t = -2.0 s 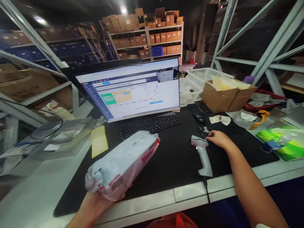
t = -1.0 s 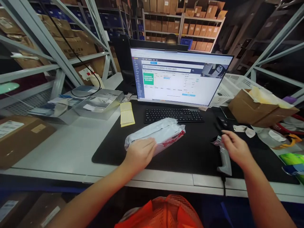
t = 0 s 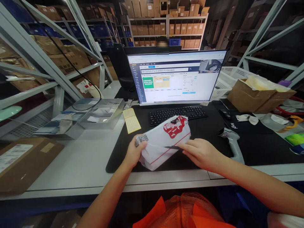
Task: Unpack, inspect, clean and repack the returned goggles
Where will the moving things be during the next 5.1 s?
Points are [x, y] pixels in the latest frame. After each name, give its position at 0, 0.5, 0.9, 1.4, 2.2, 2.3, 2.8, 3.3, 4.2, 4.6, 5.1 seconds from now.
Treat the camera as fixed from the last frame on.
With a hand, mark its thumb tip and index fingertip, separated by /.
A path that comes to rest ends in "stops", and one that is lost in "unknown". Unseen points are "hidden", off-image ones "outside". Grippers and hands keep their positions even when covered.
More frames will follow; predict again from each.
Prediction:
white plastic mailer bag with red print: [164, 142] [160, 146] [162, 142] [184, 153] [181, 154] [181, 155] [181, 154] [180, 153] [179, 158] [180, 159] [178, 161]
black utility knife: [174, 148] [147, 139] [223, 136] [178, 130] [265, 141] [257, 140] [250, 144] [244, 147] stops
left hand: [147, 143]/[146, 139] [146, 148]/[143, 137] [147, 146]/[145, 139] [182, 169]/[177, 175] [173, 156]/[168, 147] [176, 150]/[166, 131] [175, 151]/[170, 155] [174, 151]/[173, 153] [167, 147]/[159, 157] [177, 127]/[174, 124] [162, 117]/[157, 123]
right hand: [184, 151]/[177, 146] [157, 138]/[147, 137] [231, 138]/[221, 136] [187, 132]/[179, 129] [266, 144]/[263, 142] [253, 139]/[252, 136] [180, 147]/[190, 145] [181, 147]/[189, 147] [194, 138]/[203, 147] [196, 139]/[202, 147] [207, 147]/[214, 156]

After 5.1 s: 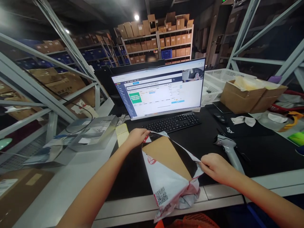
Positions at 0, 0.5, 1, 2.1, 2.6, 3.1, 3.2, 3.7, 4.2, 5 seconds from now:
white plastic mailer bag with red print: [169, 181] [164, 175] [159, 192] [145, 169] [145, 164] [154, 157] [160, 153] [178, 170] [108, 171] [113, 187]
small taped cardboard box: [167, 158] [167, 158] [167, 158] [167, 158] [160, 169] [179, 156] [185, 154] [186, 148] [216, 154] [184, 163]
left hand: [151, 131]/[146, 138] [154, 150]/[156, 142] [160, 174]/[163, 177] [144, 189]/[139, 195] [159, 206]/[156, 207] [175, 185]/[175, 169] [177, 176]/[179, 167] [154, 137]/[155, 140] [80, 152]/[81, 152] [134, 161]/[131, 165]
right hand: [199, 161]/[208, 170] [178, 180]/[175, 165] [170, 181]/[169, 179] [192, 207]/[197, 211] [174, 190]/[169, 169] [197, 169]/[199, 150] [190, 174]/[198, 150] [197, 166]/[203, 151] [243, 177]/[252, 152] [202, 180]/[208, 152]

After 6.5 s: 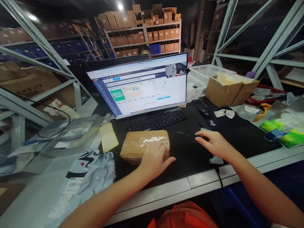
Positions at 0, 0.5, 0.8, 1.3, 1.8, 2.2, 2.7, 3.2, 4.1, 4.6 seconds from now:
small taped cardboard box: [145, 146] [149, 144] [150, 144] [147, 144] [145, 144] [150, 144] [162, 147] stops
black utility knife: [189, 134] [180, 148] [181, 150] [178, 147] [175, 140] [187, 112] [181, 129] [171, 146] [176, 145] [184, 138]
left hand: [172, 156]/[164, 152] [170, 155]/[164, 156] [170, 154]/[165, 156] [170, 154]/[164, 157] [169, 154]/[164, 157] [167, 161]/[159, 167] [153, 148]/[150, 154] [157, 149]/[160, 147] [150, 139]/[151, 141] [152, 141]/[153, 146]
right hand: [197, 137]/[195, 136] [189, 148]/[187, 146] [187, 150]/[186, 147] [183, 146]/[188, 144] [180, 137]/[183, 136] [188, 113]/[190, 112] [185, 132]/[180, 128] [182, 147]/[177, 140] [184, 146]/[179, 139] [191, 141]/[188, 135]

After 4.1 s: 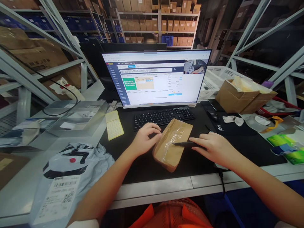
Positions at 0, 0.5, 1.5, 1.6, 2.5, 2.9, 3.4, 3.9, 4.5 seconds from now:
small taped cardboard box: [172, 144] [173, 145] [173, 144] [172, 143] [168, 161] [173, 159] [169, 157] stops
black utility knife: [186, 144] [194, 139] [201, 129] [203, 123] [210, 158] [210, 172] [209, 173] [210, 171] [205, 161]
left hand: [161, 135]/[162, 137] [162, 137]/[162, 142] [163, 143]/[167, 133] [160, 141]/[167, 133] [160, 135]/[162, 137] [168, 148]/[164, 151] [188, 183]/[190, 168] [187, 182]/[189, 177] [187, 181]/[191, 177]
right hand: [194, 146]/[189, 139] [201, 143]/[198, 136] [202, 133]/[201, 132] [201, 126]/[198, 128] [213, 163]/[210, 160] [215, 176]/[210, 169] [219, 176]/[214, 169] [217, 173]/[212, 166] [212, 160]/[210, 157]

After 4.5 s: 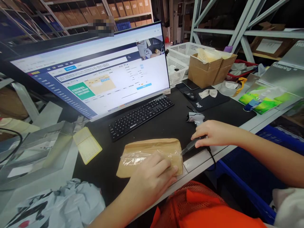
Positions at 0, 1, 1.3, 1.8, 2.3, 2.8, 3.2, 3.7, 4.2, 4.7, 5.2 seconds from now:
small taped cardboard box: [151, 158] [166, 143] [167, 144] [164, 144] [167, 143] [168, 142] [167, 142] [168, 142] [166, 144] stops
black utility knife: [190, 146] [168, 149] [161, 150] [163, 141] [197, 95] [176, 131] [176, 128] [183, 118] [216, 98] hidden hidden
left hand: [175, 176]/[178, 171] [148, 139]/[152, 139] [152, 143]/[157, 134] [151, 146]/[158, 135] [151, 145]/[158, 134] [151, 145]/[158, 134] [151, 145]/[157, 134] [151, 144]/[157, 135] [153, 148]/[156, 132] [151, 149]/[157, 132] [150, 150]/[156, 132]

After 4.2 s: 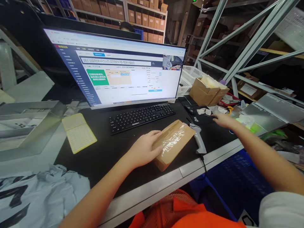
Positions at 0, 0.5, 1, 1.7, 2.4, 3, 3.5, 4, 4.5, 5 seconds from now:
black utility knife: [214, 117] hidden hidden hidden [204, 132] [176, 144] [170, 146] [221, 121] [208, 140] [208, 140]
left hand: [160, 146]/[164, 133] [159, 147]/[165, 132] [158, 147]/[165, 133] [155, 145]/[162, 132] [157, 147]/[160, 133] [157, 145]/[160, 133] [156, 146]/[160, 134] [156, 149]/[160, 136] [158, 138]/[157, 143] [158, 136]/[149, 145]
right hand: [213, 118]/[212, 119] [183, 143]/[177, 140] [161, 163]/[160, 161] [185, 130]/[180, 128] [202, 130]/[204, 127] [188, 144]/[177, 141] [183, 142]/[175, 143] [220, 122]/[216, 120] [171, 154]/[164, 142] [168, 156]/[160, 146]

